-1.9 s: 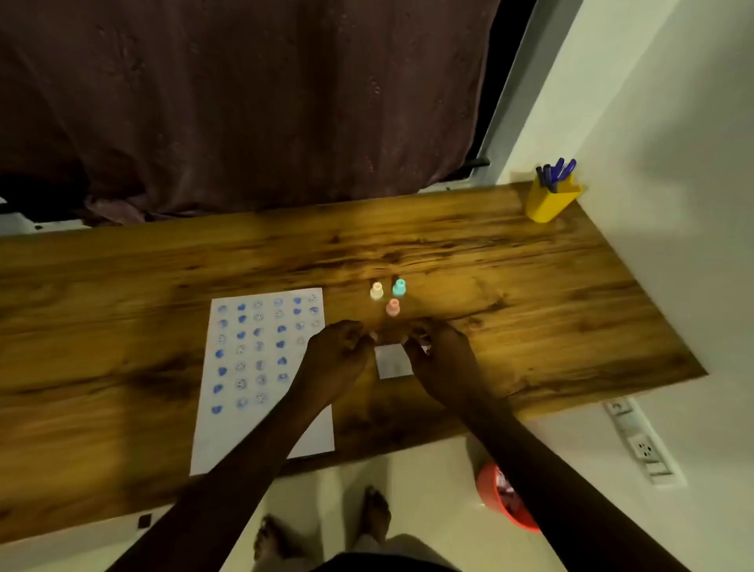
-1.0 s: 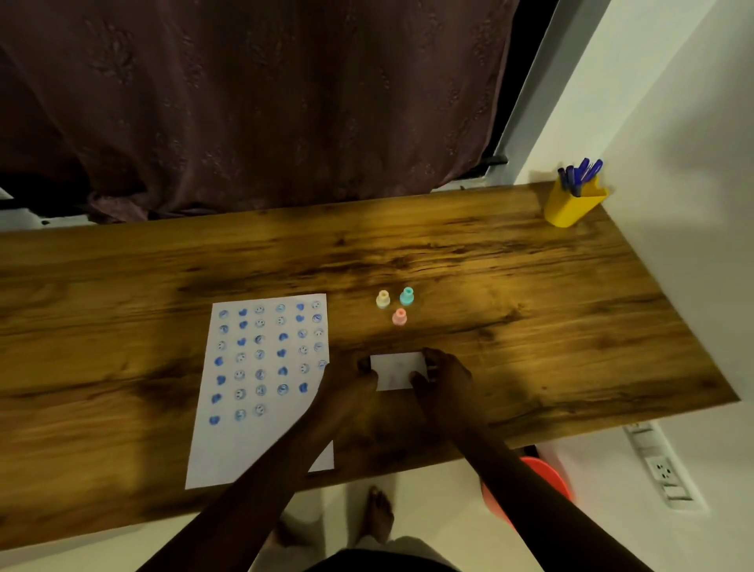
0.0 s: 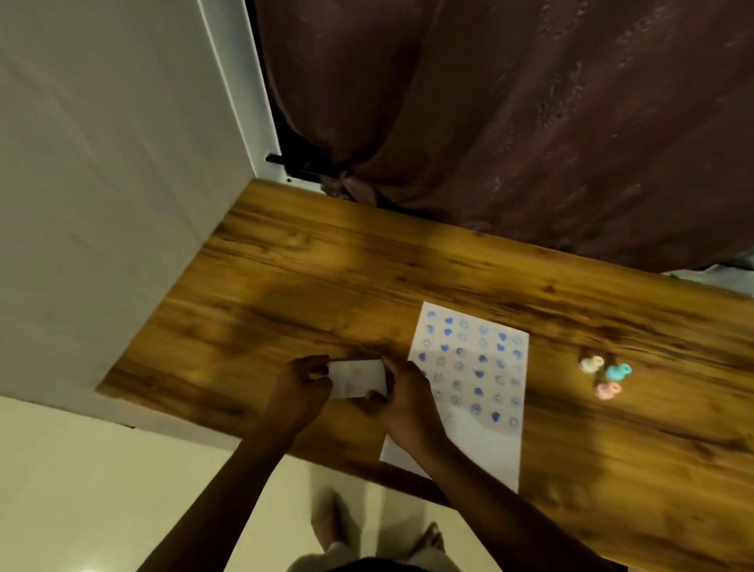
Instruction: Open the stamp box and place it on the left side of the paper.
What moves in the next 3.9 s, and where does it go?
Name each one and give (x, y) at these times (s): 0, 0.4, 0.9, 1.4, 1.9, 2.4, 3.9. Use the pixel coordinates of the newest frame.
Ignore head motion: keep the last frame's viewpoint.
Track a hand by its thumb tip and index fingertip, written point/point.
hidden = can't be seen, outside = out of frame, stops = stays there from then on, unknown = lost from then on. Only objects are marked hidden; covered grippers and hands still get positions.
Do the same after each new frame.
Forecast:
ink pad box with white lid: (357, 379) (344, 387) (342, 384) (341, 380) (343, 374) (346, 373) (353, 375)
left hand: (323, 384)/(330, 367) (318, 400)/(320, 374) (325, 414)/(311, 366) (320, 402)/(315, 366) (322, 401)/(320, 371) (326, 405)/(325, 365) (505, 397)/(495, 371)
right hand: (362, 384)/(381, 348) (355, 392)/(370, 358) (359, 396)/(363, 366) (360, 355)/(363, 366) (368, 360)/(372, 363) (370, 362)/(374, 368) (614, 396)/(620, 379)

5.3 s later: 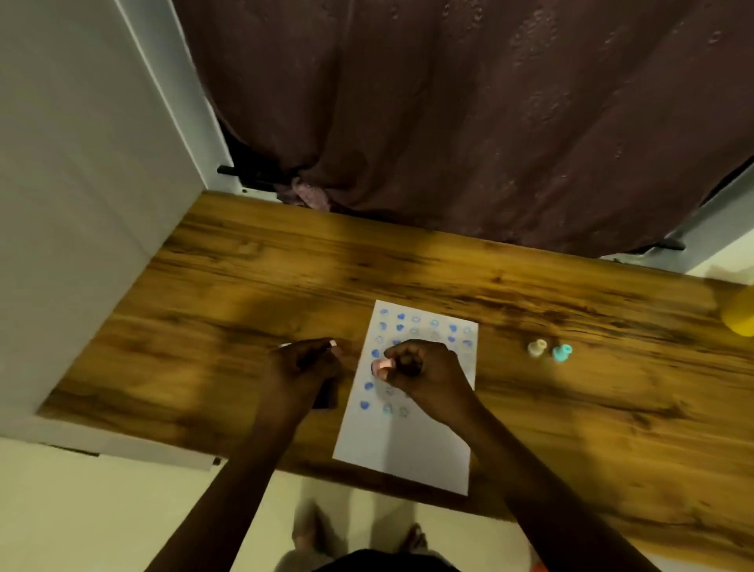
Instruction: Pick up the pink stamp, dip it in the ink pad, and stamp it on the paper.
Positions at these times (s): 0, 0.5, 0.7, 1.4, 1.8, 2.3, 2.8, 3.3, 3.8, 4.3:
pink stamp: (382, 367) (309, 392) (310, 394) (309, 393) (413, 394) (426, 414) (424, 416) (446, 400) (491, 409) (543, 418)
pink stamp cap: (332, 343) (252, 353) (250, 353) (284, 356) (334, 360) (361, 366) (369, 369) (391, 376) (476, 401) (534, 416)
left hand: (338, 351)/(338, 349) (257, 361)/(260, 359) (254, 360)/(255, 354) (286, 355)/(288, 355) (336, 366)/(336, 360) (365, 370)/(362, 365) (371, 375)/(369, 368) (394, 386)/(390, 369) (472, 410)/(486, 384) (530, 425)/(555, 401)
right hand: (374, 367)/(382, 358) (310, 393)/(317, 382) (315, 398)/(317, 393) (311, 394)/(320, 385) (411, 390)/(416, 398) (424, 414)/(429, 407) (419, 420)/(426, 410) (435, 400)/(444, 397) (493, 404)/(481, 395) (547, 413)/(531, 413)

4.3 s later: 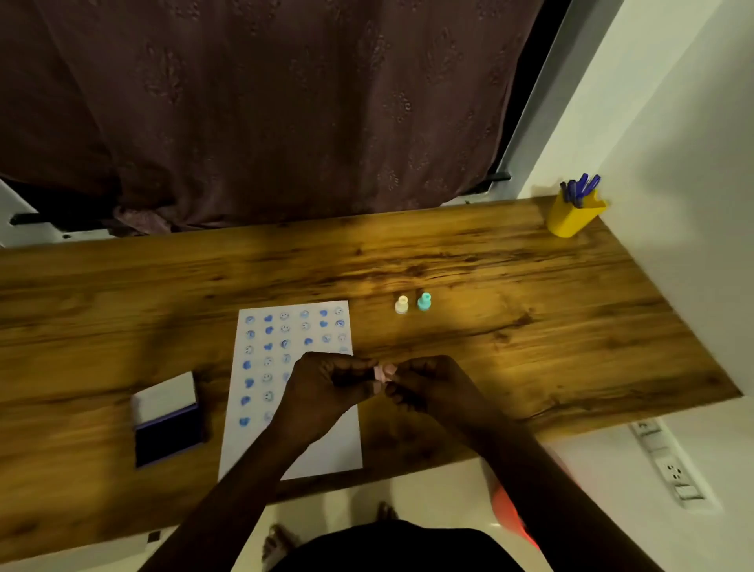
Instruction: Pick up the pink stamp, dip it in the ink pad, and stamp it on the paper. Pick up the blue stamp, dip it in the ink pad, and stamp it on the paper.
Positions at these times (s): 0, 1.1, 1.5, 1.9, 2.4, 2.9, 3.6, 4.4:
pink stamp: (388, 372) (465, 346) stops
blue stamp: (424, 302) (424, 302) (424, 303) (400, 311) (333, 364) (232, 382) (159, 437) (149, 443)
blue stamp cap: hidden hidden hidden hidden (324, 363) (160, 397) (27, 438) (52, 421)
left hand: (380, 382)/(384, 353) (386, 359)/(389, 340) (368, 360)/(367, 338) (369, 345)/(362, 321) (325, 372)/(310, 338) (163, 406)/(163, 399) (40, 444)/(33, 433) (69, 427)/(53, 415)
right hand: (388, 366)/(381, 370) (450, 321)/(459, 305) (425, 302)/(420, 286) (408, 303)/(411, 309) (332, 354)/(332, 356) (219, 389)/(229, 378) (145, 450)/(151, 418) (150, 447)/(156, 439)

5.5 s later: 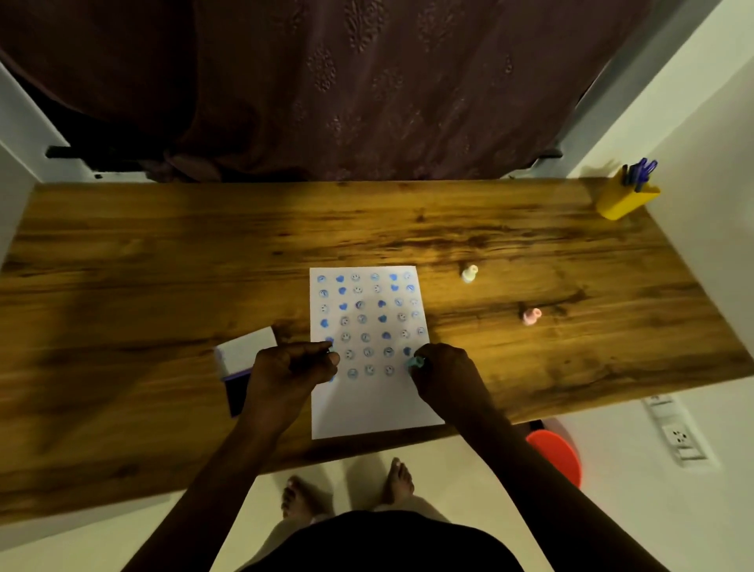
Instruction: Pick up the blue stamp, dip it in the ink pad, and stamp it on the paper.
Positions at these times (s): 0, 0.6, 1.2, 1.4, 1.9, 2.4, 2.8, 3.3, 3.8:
blue stamp: (416, 362) (410, 366) (430, 335) (439, 343) (480, 345) (508, 347) (532, 352) (548, 337) hidden
blue stamp cap: (330, 351) (333, 344) (371, 344) (414, 343) (471, 344) (503, 345) (528, 351) hidden hidden
left hand: (335, 360)/(330, 346) (336, 351)/(331, 341) (376, 356)/(371, 332) (416, 357)/(418, 329) (469, 354)/(474, 322) (501, 354)/(514, 329) (534, 362)/(526, 337) (507, 353)/(507, 331) (505, 350)/(503, 329)
right hand: (413, 363)/(416, 355) (407, 372)/(412, 361) (430, 333)/(430, 322) (444, 339)/(435, 333) (491, 348)/(477, 337) (521, 346)/(501, 341) (545, 345)/(522, 348) (547, 335)/(550, 336) (545, 324)/(553, 316)

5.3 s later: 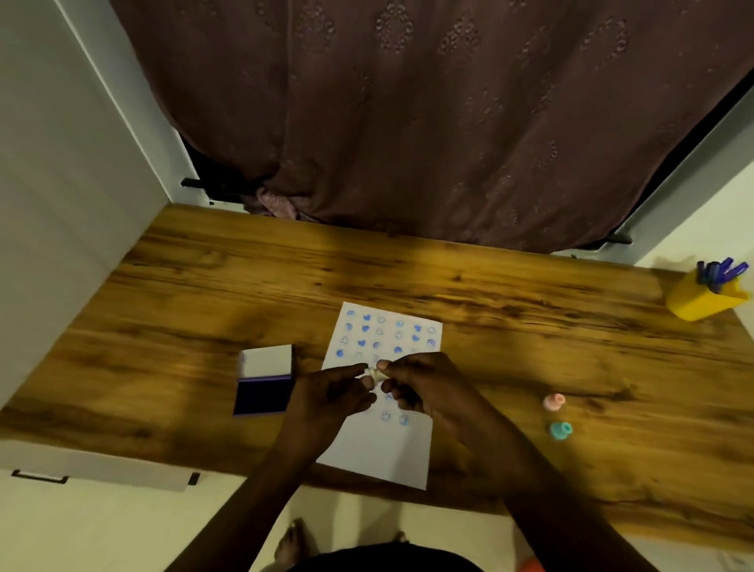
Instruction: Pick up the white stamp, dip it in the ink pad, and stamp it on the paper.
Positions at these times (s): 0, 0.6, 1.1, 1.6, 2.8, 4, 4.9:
white stamp: (376, 374) (284, 380) (257, 394) (254, 397) (432, 422) (430, 414) (460, 458)
white stamp cap: (368, 373) (220, 383) (167, 388) (176, 385) (336, 392) (351, 398) (450, 453)
left hand: (368, 383)/(366, 360) (219, 392)/(225, 383) (168, 397)/(176, 392) (179, 393)/(181, 385) (335, 401)/(335, 385) (352, 412)/(350, 391) (445, 467)/(458, 435)
right hand: (378, 363)/(383, 367) (272, 382)/(275, 364) (237, 392)/(248, 379) (251, 397)/(256, 392) (426, 418)/(434, 420) (426, 414)/(433, 417) (463, 459)/(460, 442)

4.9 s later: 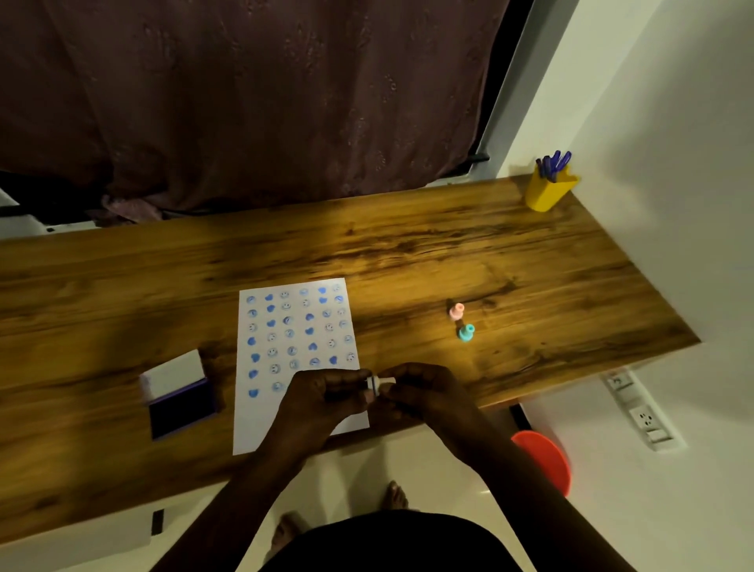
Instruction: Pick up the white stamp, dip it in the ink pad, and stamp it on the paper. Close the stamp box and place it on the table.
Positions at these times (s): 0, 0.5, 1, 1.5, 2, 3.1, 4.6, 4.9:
ink pad box with white lid: (178, 393) (178, 393) (178, 393) (178, 393) (178, 393) (181, 392) (187, 412) (186, 415)
white stamp: (381, 383) (430, 384) (488, 352) (483, 353) hidden (447, 360) stops
white stamp cap: (370, 383) (419, 384) hidden hidden hidden hidden hidden hidden
left hand: (370, 396)/(371, 364) (421, 396)/(419, 375) (440, 390)/(435, 372) (428, 385)/(425, 370) (358, 363)/(353, 350) (122, 408)/(128, 416) (132, 428)/(129, 416) (130, 426)/(120, 429)
right hand: (383, 383)/(377, 370) (432, 380)/(425, 376) (483, 353)/(487, 354) (477, 358)/(484, 351) (425, 327)/(428, 320) (197, 367)/(202, 369) (210, 389)/(203, 386) (210, 399)/(203, 392)

